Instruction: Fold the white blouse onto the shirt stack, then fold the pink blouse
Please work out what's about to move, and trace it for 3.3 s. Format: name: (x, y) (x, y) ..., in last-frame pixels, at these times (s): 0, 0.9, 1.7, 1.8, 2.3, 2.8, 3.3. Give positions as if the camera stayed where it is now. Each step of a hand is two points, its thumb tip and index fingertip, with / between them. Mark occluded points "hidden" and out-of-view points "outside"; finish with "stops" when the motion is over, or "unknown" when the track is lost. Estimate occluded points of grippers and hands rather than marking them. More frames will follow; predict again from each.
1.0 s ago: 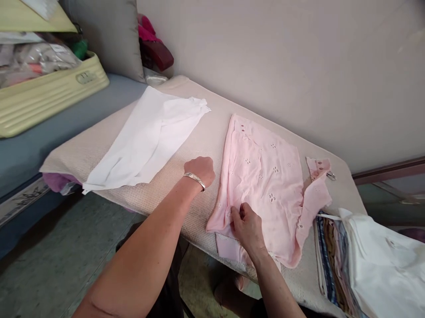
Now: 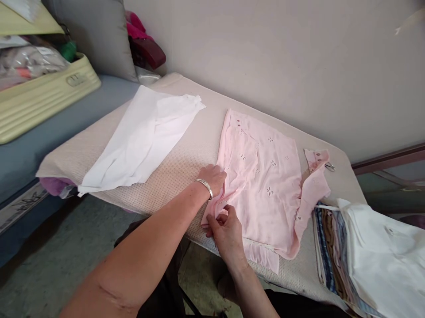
left hand: (221, 185)/(221, 180) (221, 183)/(224, 169) stops
right hand: (209, 212)/(218, 207) (221, 218)/(231, 210) (198, 234)/(205, 211) (196, 238)/(204, 214) (223, 159)/(223, 149) (213, 124)/(224, 118) (217, 112)/(225, 110)

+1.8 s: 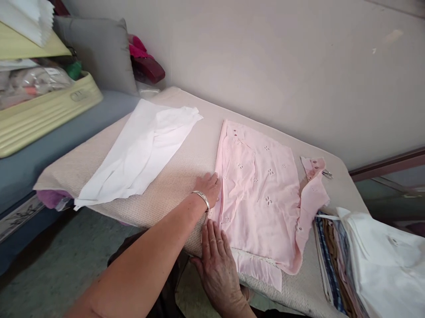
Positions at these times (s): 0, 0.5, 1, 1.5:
right hand: (194, 252)/(202, 226) (220, 169)/(220, 159) (211, 134)/(221, 129) (214, 123)/(222, 121)

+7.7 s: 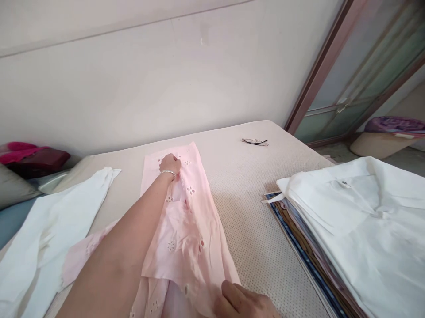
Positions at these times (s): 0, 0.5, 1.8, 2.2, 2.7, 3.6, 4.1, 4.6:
pink eyelet blouse: (186, 225) (184, 222) (183, 224) (178, 220) (177, 244) (167, 251) (171, 249) (172, 238)
left hand: (177, 162)/(178, 163) (187, 162)/(185, 158) (213, 174)/(205, 164) (226, 199)/(214, 183) outside/(210, 277) (138, 253)/(146, 248) (183, 285)/(192, 279) outside/(238, 300)

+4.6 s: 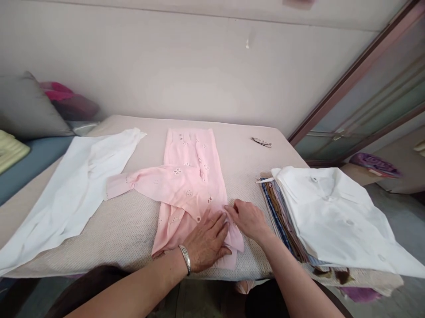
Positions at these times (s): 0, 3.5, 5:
left hand: (231, 253)/(231, 224) (232, 246)/(236, 234) (233, 238)/(231, 233)
right hand: (230, 207)/(236, 213) (209, 144)/(214, 146) (212, 149)/(212, 151)

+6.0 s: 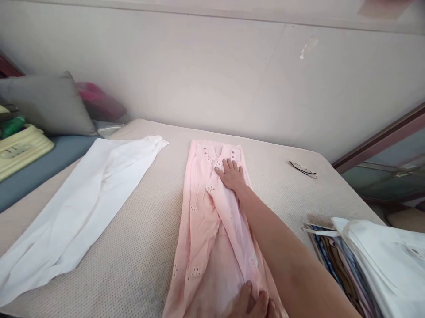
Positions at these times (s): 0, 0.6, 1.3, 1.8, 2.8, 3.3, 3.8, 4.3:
pink eyelet blouse: (218, 216) (221, 228) (227, 228) (224, 229) (218, 219) (216, 216) (216, 223) (223, 230)
left hand: outside/(273, 312) (266, 313)/(272, 296) (249, 274)/(249, 246) (258, 294)/(258, 264) (257, 292)/(257, 264) (259, 292)/(256, 261) (254, 292)/(254, 261) (216, 225)/(216, 207)
right hand: (215, 168)/(222, 160) (264, 244)/(259, 241) (274, 298)/(283, 309) (263, 260)/(274, 273) (222, 174)/(229, 166) (213, 165)/(222, 159) (216, 179)/(215, 170) (221, 287)/(231, 242)

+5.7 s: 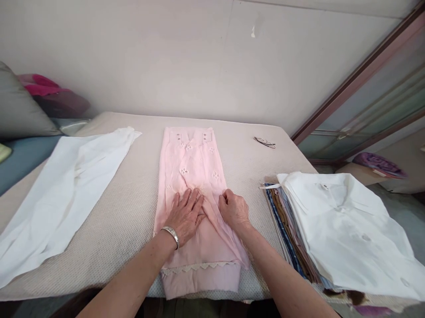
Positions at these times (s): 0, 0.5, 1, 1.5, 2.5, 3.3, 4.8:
left hand: (203, 213)/(203, 196) (198, 213)/(202, 195) (196, 215)/(202, 196) (195, 216)/(202, 195) (196, 215)/(202, 195) (196, 215)/(203, 195) (158, 140)/(161, 145)
right hand: (224, 196)/(223, 201) (197, 215)/(201, 193) (197, 216)/(201, 193) (197, 214)/(201, 193) (197, 215)/(201, 193) (197, 215)/(201, 193) (229, 193)/(229, 184)

